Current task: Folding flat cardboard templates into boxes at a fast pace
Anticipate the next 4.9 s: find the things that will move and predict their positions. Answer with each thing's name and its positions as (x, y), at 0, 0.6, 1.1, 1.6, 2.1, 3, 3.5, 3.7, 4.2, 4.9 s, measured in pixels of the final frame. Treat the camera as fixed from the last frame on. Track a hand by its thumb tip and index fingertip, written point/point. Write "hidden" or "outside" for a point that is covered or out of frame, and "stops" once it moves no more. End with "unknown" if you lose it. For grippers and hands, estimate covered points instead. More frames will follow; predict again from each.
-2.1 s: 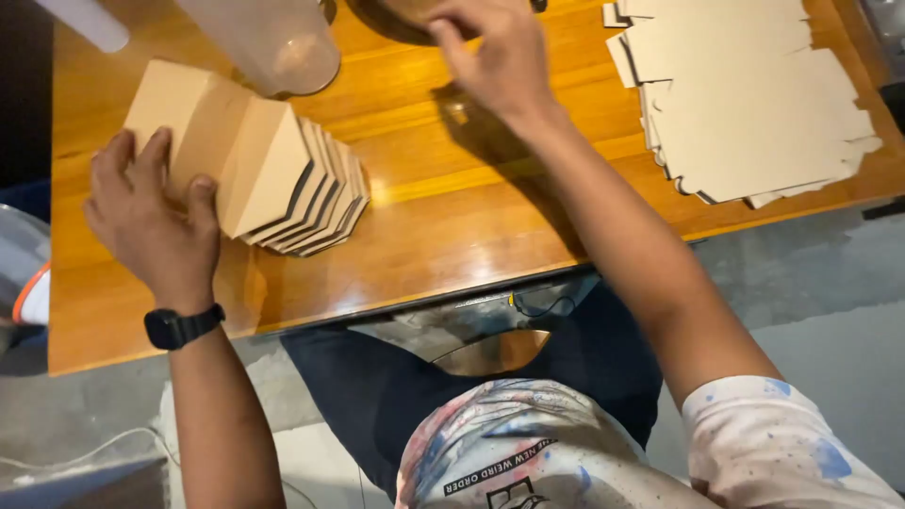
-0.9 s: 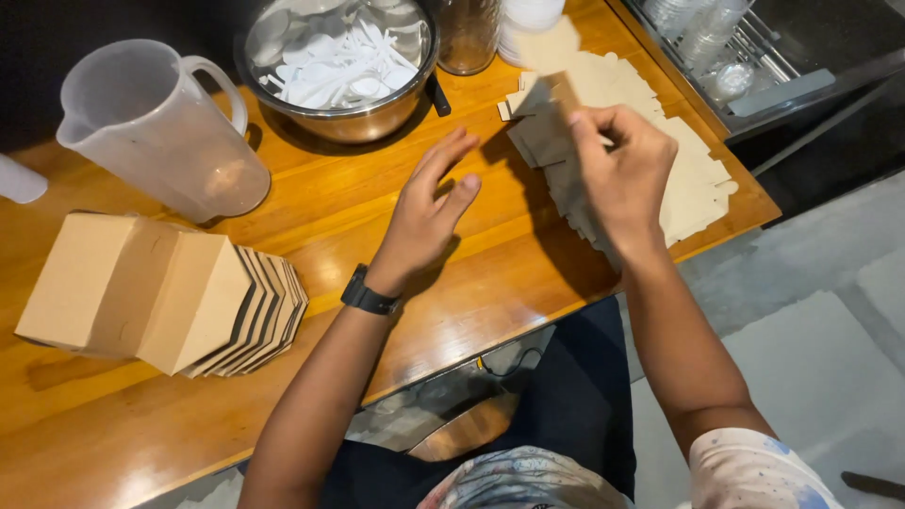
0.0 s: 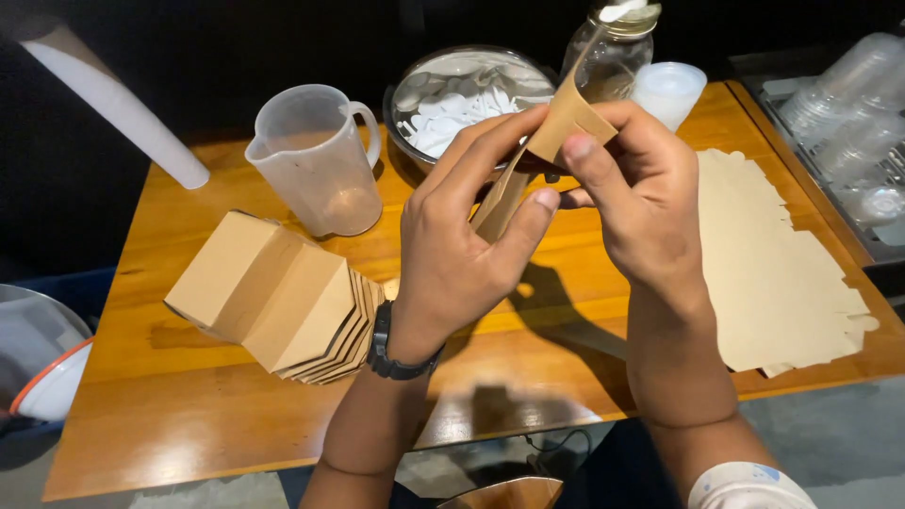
brown cardboard box template: (526, 170) (522, 223) (524, 253) (522, 253) (515, 239) (538, 243) (589, 138) (605, 120) (533, 100) (576, 110)
left hand: (545, 191)/(543, 114) (492, 181)/(491, 163) (422, 150)/(429, 151) (435, 150)/(440, 141) (454, 170)/(452, 163) (504, 233)/(530, 196) (517, 230)/(531, 122) (557, 280)/(591, 126) (518, 188)/(519, 123) (500, 161)/(514, 119)
right hand: (574, 136)/(564, 139) (501, 176)/(574, 113) (706, 159)/(652, 109) (623, 165)/(615, 87) (587, 158)/(620, 150) (578, 139)/(580, 116) (526, 213)/(576, 153) (564, 214)/(630, 184) (550, 181)/(544, 165) (491, 211)/(499, 102)

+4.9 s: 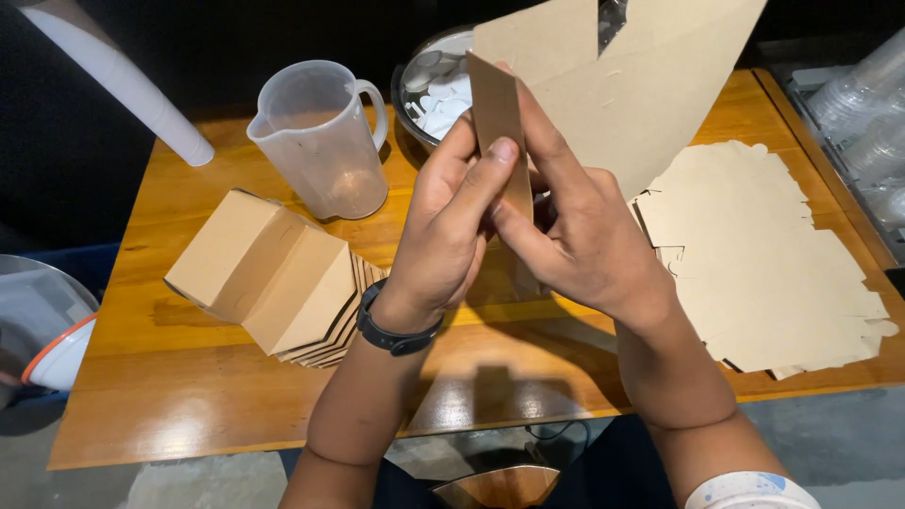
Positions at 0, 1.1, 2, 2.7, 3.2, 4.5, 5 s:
brown cardboard box template: (594, 92) (491, 40) (516, 87) (586, 45) (630, 29) (435, 43) (448, 46)
left hand: (509, 146)/(526, 101) (368, 112)/(384, 83) (440, 131)/(499, 125) (556, 182)/(547, 80) (524, 153)/(500, 116) (409, 111)/(406, 112) (422, 120)/(415, 83)
right hand: (498, 199)/(511, 81) (473, 190)/(416, 148) (448, 268)/(470, 135) (559, 142)/(547, 126) (556, 165)/(580, 98) (601, 86)/(662, 38) (651, 86)/(639, 66)

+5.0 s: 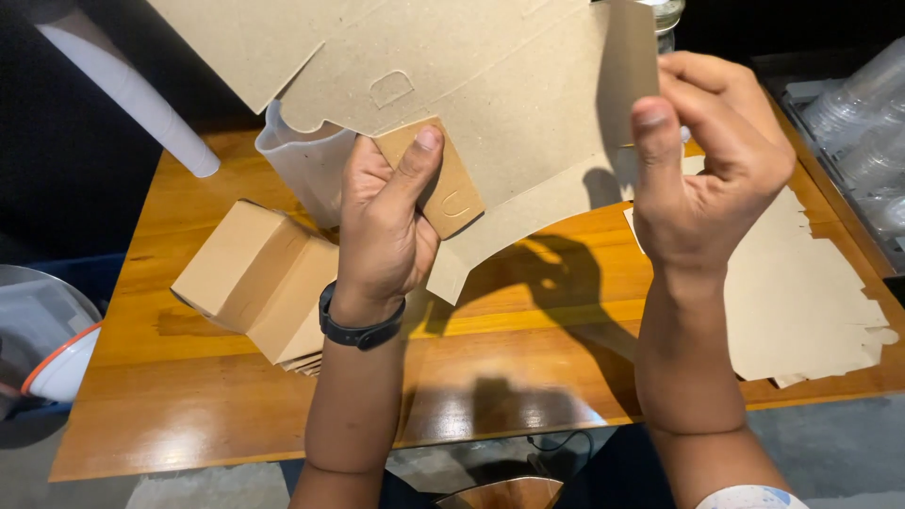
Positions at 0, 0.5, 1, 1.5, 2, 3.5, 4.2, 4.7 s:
brown cardboard box template: (452, 64) (489, 73) (501, 90) (561, 195) (560, 244) (494, 230) (494, 271) (502, 264)
left hand: (427, 134)/(420, 98) (446, 145)/(438, 113) (439, 141)/(436, 144) (397, 203)/(431, 94) (492, 197)/(487, 160) (498, 190)/(493, 172) (487, 152)/(485, 141) (485, 209)/(503, 201)
right hand: (646, 102)/(634, 82) (613, 149)/(655, 46) (697, 98)/(664, 26) (665, 143)/(684, 133) (629, 184)/(637, 170) (550, 195)/(554, 180) (542, 180)/(502, 162) (549, 162)/(543, 159)

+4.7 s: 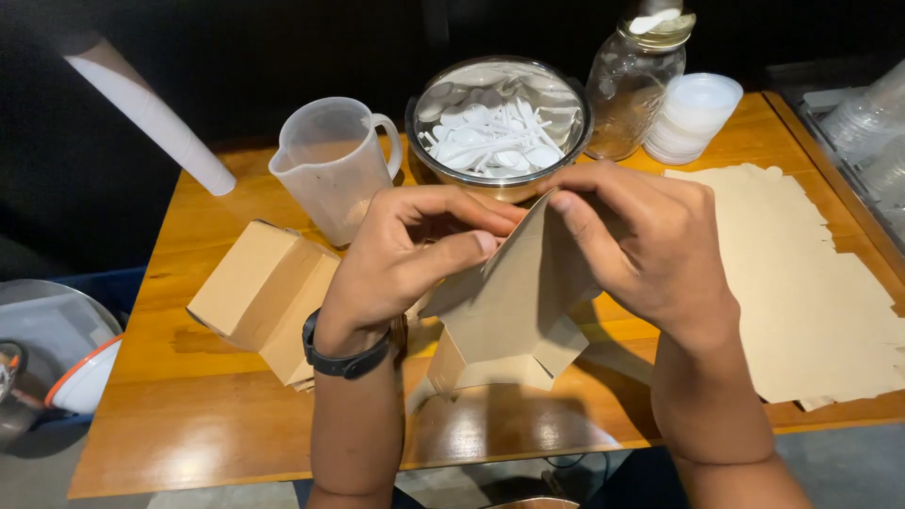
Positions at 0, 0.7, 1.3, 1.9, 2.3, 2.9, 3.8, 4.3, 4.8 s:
brown cardboard box template: (512, 297) (501, 329) (503, 351) (524, 340) (517, 309) (540, 164) (571, 161) (561, 194) (562, 232)
left hand: (494, 243)/(513, 234) (505, 274)/(514, 238) (520, 283)/(500, 258) (480, 224)/(447, 222) (481, 224)/(450, 211) (461, 169)/(435, 167) (526, 199)/(525, 200) (460, 173)/(423, 215) (482, 192)/(421, 227)
right hand: (559, 194)/(553, 189) (540, 214)/(530, 209) (511, 256)/(530, 240) (674, 306)/(629, 239) (611, 197)/(613, 124) (493, 298)/(539, 225) (550, 173)/(582, 146) (671, 118)/(723, 76) (621, 164)/(697, 115)

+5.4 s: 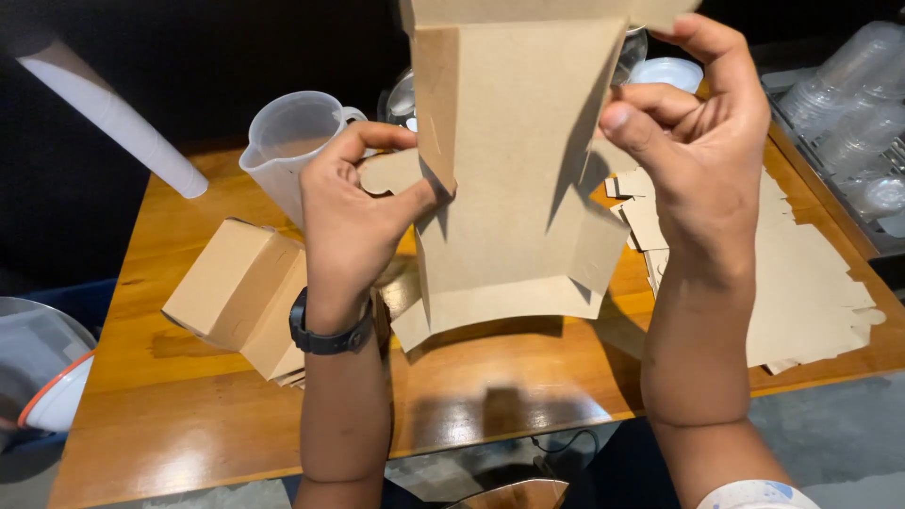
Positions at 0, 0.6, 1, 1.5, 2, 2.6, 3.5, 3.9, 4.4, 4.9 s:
brown cardboard box template: (509, 156) (531, 147) (495, 167) (505, 159) (499, 152) (503, 188) (457, 115) (438, 104) (502, 148) (508, 134)
left hand: (447, 175)/(415, 145) (372, 150)/(398, 157) (461, 183)/(445, 147) (479, 194)/(460, 214) (432, 175)/(439, 127) (447, 202)/(420, 205) (371, 135)/(324, 83) (385, 134)/(371, 111) (429, 190)/(423, 70) (434, 154)/(457, 155)
right hand: (603, 112)/(668, 34) (574, 117)/(634, 50) (601, 165)/(595, 105) (572, 152)/(597, 66) (569, 142)/(582, 132) (566, 172)/(584, 150) (553, 148)/(620, 5) (542, 150)/(658, 69) (499, 273)/(502, 267) (541, 166)/(548, 119)

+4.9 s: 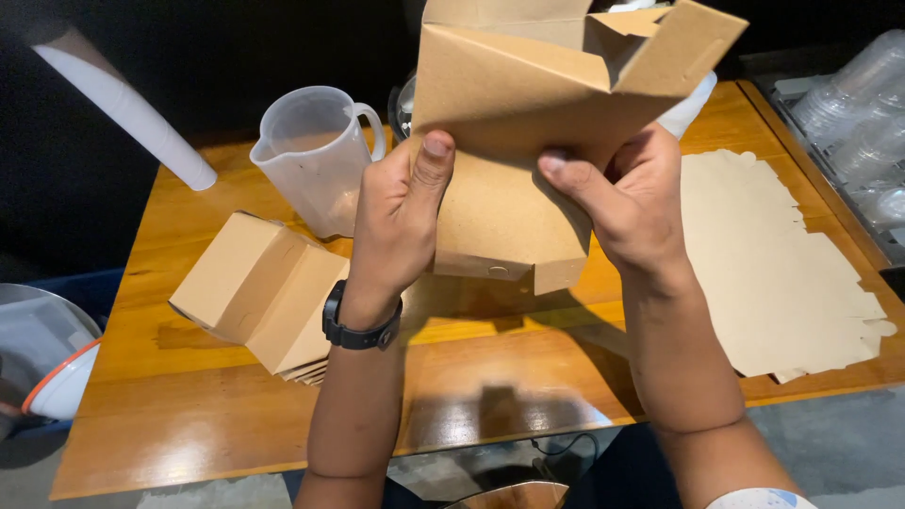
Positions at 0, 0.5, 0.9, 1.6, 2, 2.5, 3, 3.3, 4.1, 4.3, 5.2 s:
brown cardboard box template: (523, 134) (521, 143) (517, 151) (543, 199) (566, 150) (621, 128) (466, 180) (485, 216) (445, 165) (439, 164) (445, 177)
left hand: (449, 153)/(471, 154) (454, 136)/(444, 92) (449, 136)/(464, 153) (492, 174)/(515, 125) (526, 202)/(546, 176) (490, 151)/(447, 218) (453, 137)/(440, 122) (442, 137)/(451, 128) (495, 161)/(486, 163) (498, 164)/(488, 164) (503, 160)/(492, 154)
right hand: (555, 167)/(563, 120) (571, 158)/(576, 109) (579, 129)/(560, 89) (579, 153)/(543, 124) (557, 139)/(562, 127) (558, 148)/(567, 107) (518, 147)/(518, 135) (525, 141)/(536, 147) (526, 157)/(531, 155) (523, 160)/(524, 154) (518, 161)/(526, 155)

